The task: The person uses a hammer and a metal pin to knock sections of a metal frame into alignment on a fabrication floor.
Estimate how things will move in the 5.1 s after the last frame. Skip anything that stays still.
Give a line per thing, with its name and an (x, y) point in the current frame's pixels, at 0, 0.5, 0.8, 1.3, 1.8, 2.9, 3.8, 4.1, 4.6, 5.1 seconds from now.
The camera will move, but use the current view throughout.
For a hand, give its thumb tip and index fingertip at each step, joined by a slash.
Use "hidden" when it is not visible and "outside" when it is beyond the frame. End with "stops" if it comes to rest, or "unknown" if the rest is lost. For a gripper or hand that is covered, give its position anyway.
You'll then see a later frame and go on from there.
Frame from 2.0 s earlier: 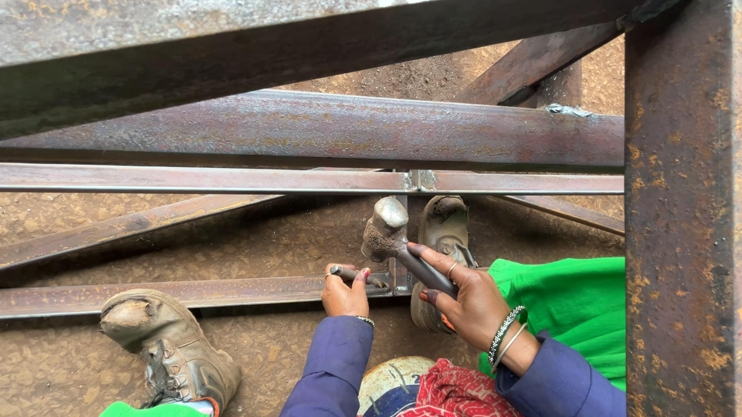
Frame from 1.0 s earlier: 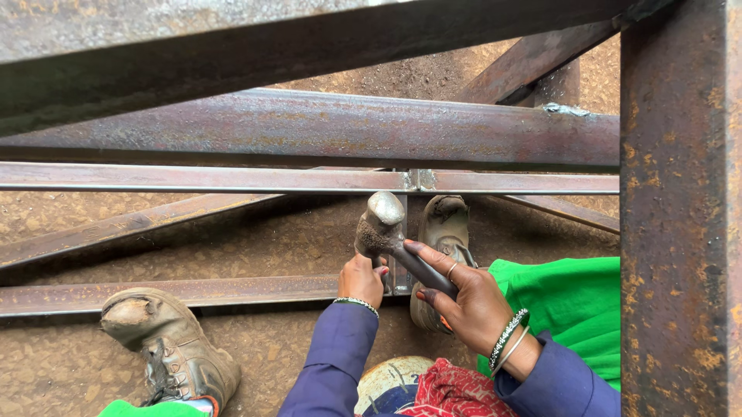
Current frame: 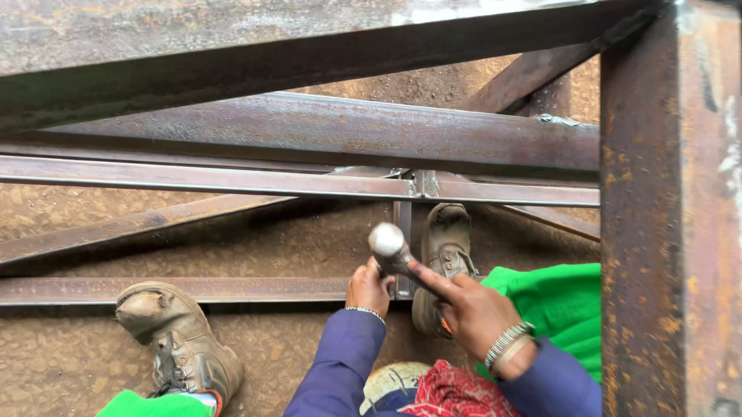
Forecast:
steel hammer: (406, 264) (407, 256) (407, 256) (411, 259) (406, 264) (410, 264) (410, 268) (412, 266) (393, 258) (381, 279)
metal pin: (381, 272) (364, 269) (357, 272) (329, 276) (351, 278) (347, 278) (349, 278) (350, 279) (364, 280) (363, 280)
left hand: (384, 276)/(376, 257) (367, 266)/(361, 262) (353, 265)/(349, 263) (328, 270)/(322, 269) (349, 271)/(342, 269) (346, 270)/(338, 265) (350, 273)/(343, 268) (352, 274)/(345, 271) (375, 275)/(368, 271) (379, 287)/(370, 279)
right hand: (448, 309)/(413, 262) (427, 293)/(414, 246) (427, 294)/(414, 247) (431, 298)/(419, 251) (427, 300)/(413, 255) (438, 298)/(420, 259) (439, 299)/(417, 260) (443, 298)/(421, 260) (423, 297)/(409, 250) (428, 309)/(386, 269)

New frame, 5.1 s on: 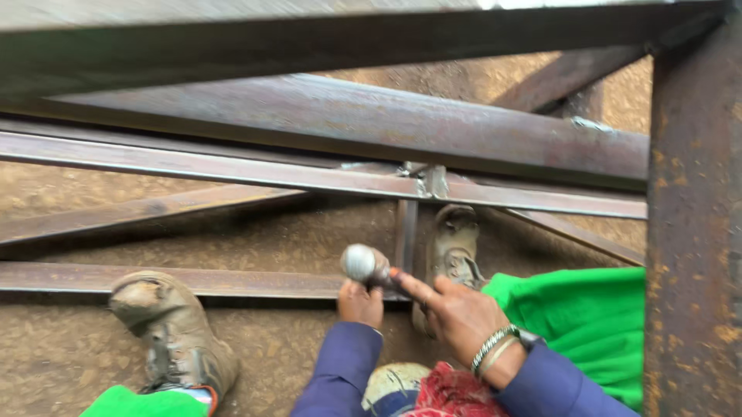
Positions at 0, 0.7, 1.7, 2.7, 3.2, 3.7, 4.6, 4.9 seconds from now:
steel hammer: (388, 279) (408, 254) (414, 255) (397, 289) (407, 292) (435, 249) stops
metal pin: (364, 279) (362, 279) (370, 284) hidden hidden (350, 268) (372, 282) (381, 282)
left hand: (379, 287)/(371, 279) (370, 276)/(364, 272) (380, 281)/(373, 277) (382, 283)/(379, 270) (387, 279)/(385, 267) (354, 266)/(351, 260) (376, 285)/(378, 274) (381, 287)/(389, 278)
right hand: (435, 312)/(394, 270) (429, 295)/(420, 245) (440, 298)/(435, 252) (437, 325)/(406, 283) (457, 329)/(412, 286) (447, 301)/(447, 246) stops

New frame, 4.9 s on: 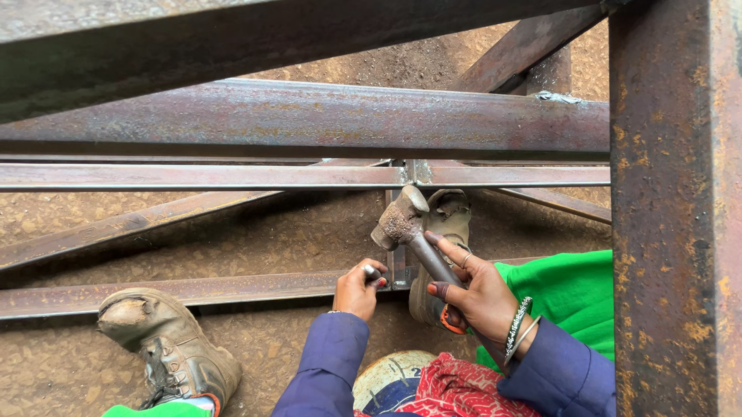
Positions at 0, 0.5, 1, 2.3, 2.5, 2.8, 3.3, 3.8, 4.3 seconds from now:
steel hammer: (420, 243) (435, 258) (430, 249) (422, 285) (439, 243) (444, 237) stops
metal pin: (376, 276) (387, 276) (362, 265) (379, 268) (382, 268) (363, 254) (387, 261) (384, 263) (380, 260)
left hand: (376, 281)/(383, 270) (385, 282)/(392, 271) (362, 271)/(366, 261) (397, 271)/(410, 268) (376, 263)/(385, 251) (371, 253)/(370, 244) (389, 264)/(393, 257) stops
right hand: (434, 293)/(433, 237) (457, 312)/(456, 254) (454, 296)/(445, 244) (460, 318)/(434, 277) (454, 287)/(453, 233) stops

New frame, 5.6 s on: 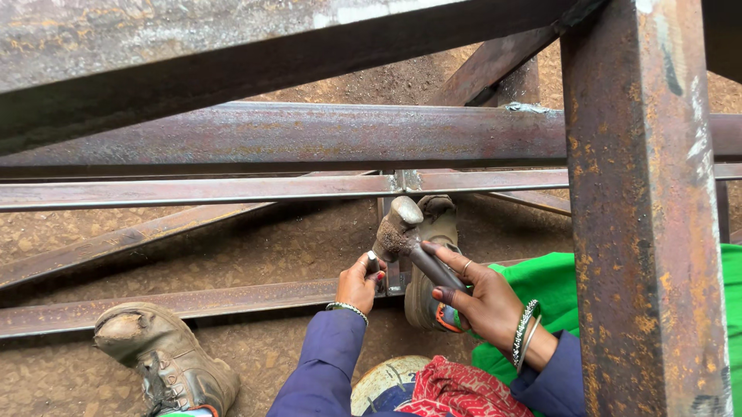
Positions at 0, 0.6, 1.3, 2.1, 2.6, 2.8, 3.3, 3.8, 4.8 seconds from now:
steel hammer: (417, 254) (450, 264) (436, 265) (397, 267) (417, 254) (412, 260) (417, 268) (435, 273) (437, 270)
metal pin: (373, 266) (384, 274) (367, 266) (376, 274) (366, 269) (369, 269) (377, 268) (354, 265) (368, 281)
left hand: (377, 273)/(381, 264) (382, 281)/(390, 273) (374, 271)/(376, 263) (380, 277)/(382, 266) (372, 271)/(372, 262) (374, 273)/(375, 262) (380, 277)/(383, 268) (358, 264)/(357, 256) (376, 284)/(372, 277)
right hand: (432, 295)/(427, 243) (472, 313)/(470, 260) (448, 309)/(447, 259) (441, 305)/(406, 262) (434, 298)/(430, 247) (430, 303)/(425, 252) (445, 301)/(411, 268) (453, 319)/(448, 269) (449, 314)/(450, 264)

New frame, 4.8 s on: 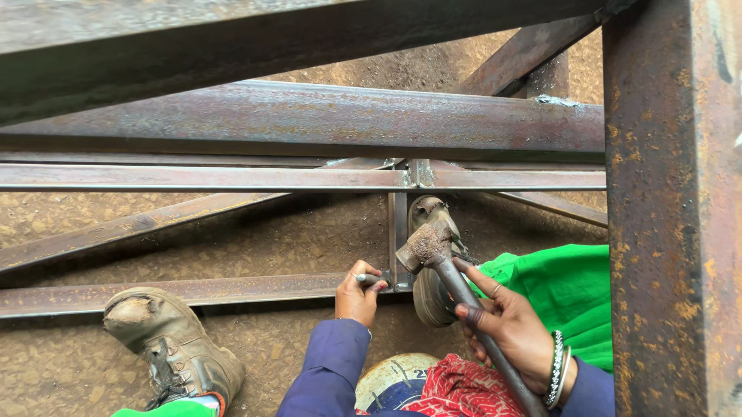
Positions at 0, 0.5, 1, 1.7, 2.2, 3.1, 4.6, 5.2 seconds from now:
steel hammer: (445, 269) (417, 291) (418, 260) (415, 265) (421, 265) (419, 263) (407, 291) (420, 269)
metal pin: (371, 279) (367, 274) (364, 270) (366, 277) (362, 289) (371, 293) (367, 298) (368, 288)
left hand: (380, 282)/(376, 275) (377, 289)/(379, 271) (371, 271)/(368, 266) (372, 278)/(367, 273) (377, 289)/(371, 279) (379, 296)/(385, 288) (373, 292)/(374, 267) (377, 293)/(382, 285)
right hand: (458, 314)/(458, 264) (457, 328)/(422, 281) (438, 311)/(431, 254) (432, 314)/(426, 257) (441, 314)/(436, 259) (442, 315)/(433, 256) (450, 327)/(420, 287) (444, 317)/(433, 258)

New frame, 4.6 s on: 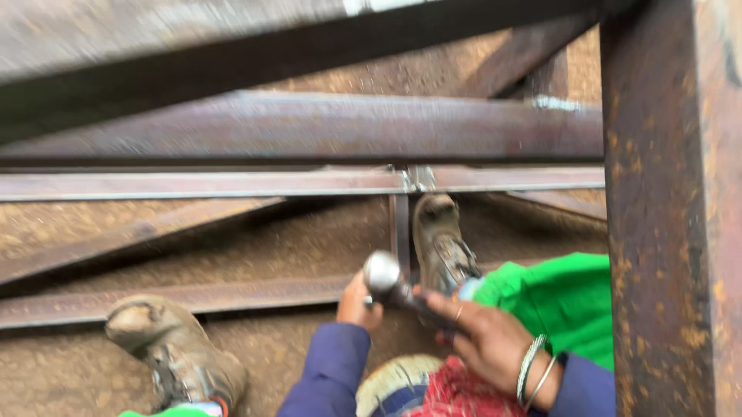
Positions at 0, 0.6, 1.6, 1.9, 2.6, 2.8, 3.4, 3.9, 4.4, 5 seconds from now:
steel hammer: (408, 297) (422, 273) (417, 278) (424, 263) (444, 266) (441, 265) (433, 262) stops
metal pin: (370, 301) (370, 291) (366, 289) (368, 288) (361, 289) (354, 279) (374, 262) (322, 251) (356, 267) (310, 256)
left hand: (376, 295)/(377, 269) (380, 295)/(385, 288) (372, 294)/(376, 288) (377, 294)/(382, 285) (376, 292)/(373, 285) (367, 283)/(368, 276) (375, 269)/(377, 262) (328, 250)/(325, 244) (361, 266)/(359, 261) (314, 250)/(306, 246)
right hand: (453, 334)/(421, 293) (447, 323)/(436, 262) (440, 320)/(430, 267) (440, 307)/(438, 255) (460, 315)/(459, 258) (458, 315)/(454, 255) (451, 311)/(446, 253) (450, 310)/(447, 252) (445, 306)/(442, 251) (445, 310)/(441, 252)

